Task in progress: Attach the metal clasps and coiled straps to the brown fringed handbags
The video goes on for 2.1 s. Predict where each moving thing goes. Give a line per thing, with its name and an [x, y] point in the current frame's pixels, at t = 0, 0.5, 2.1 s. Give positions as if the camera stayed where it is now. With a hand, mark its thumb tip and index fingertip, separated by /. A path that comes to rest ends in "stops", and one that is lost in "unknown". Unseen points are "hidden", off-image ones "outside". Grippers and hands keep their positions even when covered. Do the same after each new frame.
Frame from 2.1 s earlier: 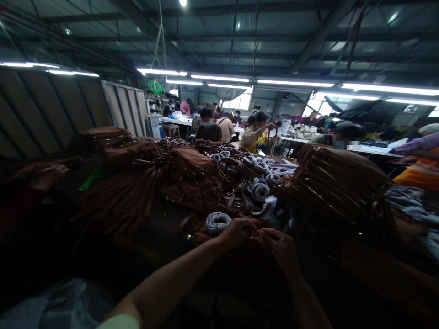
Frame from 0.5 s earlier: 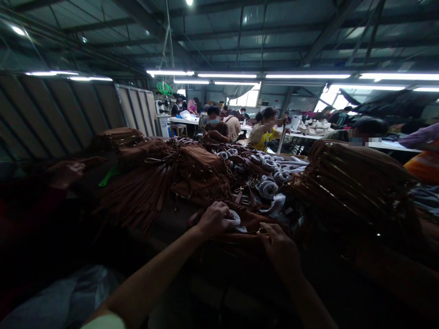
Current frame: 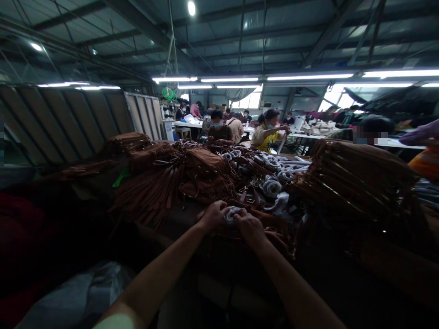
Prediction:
white-wrapped coiled strap: [232, 216] [228, 269] hidden
left hand: [228, 208]/[227, 207] [243, 224]/[245, 222] [218, 234]/[218, 228]
right hand: [240, 222]/[234, 217] [243, 272]/[232, 269] [224, 244]/[224, 245]

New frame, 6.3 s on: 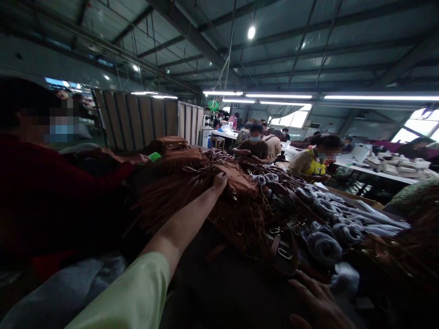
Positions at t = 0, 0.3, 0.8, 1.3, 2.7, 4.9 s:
brown fringed handbag: [235, 180] [233, 195] [265, 275] [270, 286] [284, 301] [281, 296]
left hand: [229, 176]/[229, 178] [235, 208]/[233, 209] [239, 286]/[249, 281] outside outside outside
right hand: [298, 311]/[289, 281] [281, 236]/[269, 229] outside/[303, 318] outside outside outside

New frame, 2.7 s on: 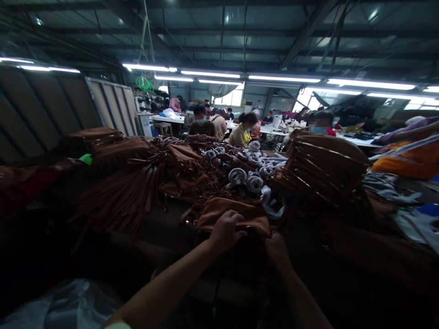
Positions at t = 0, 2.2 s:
right hand: [258, 230]/[261, 232] [257, 234]/[250, 227]

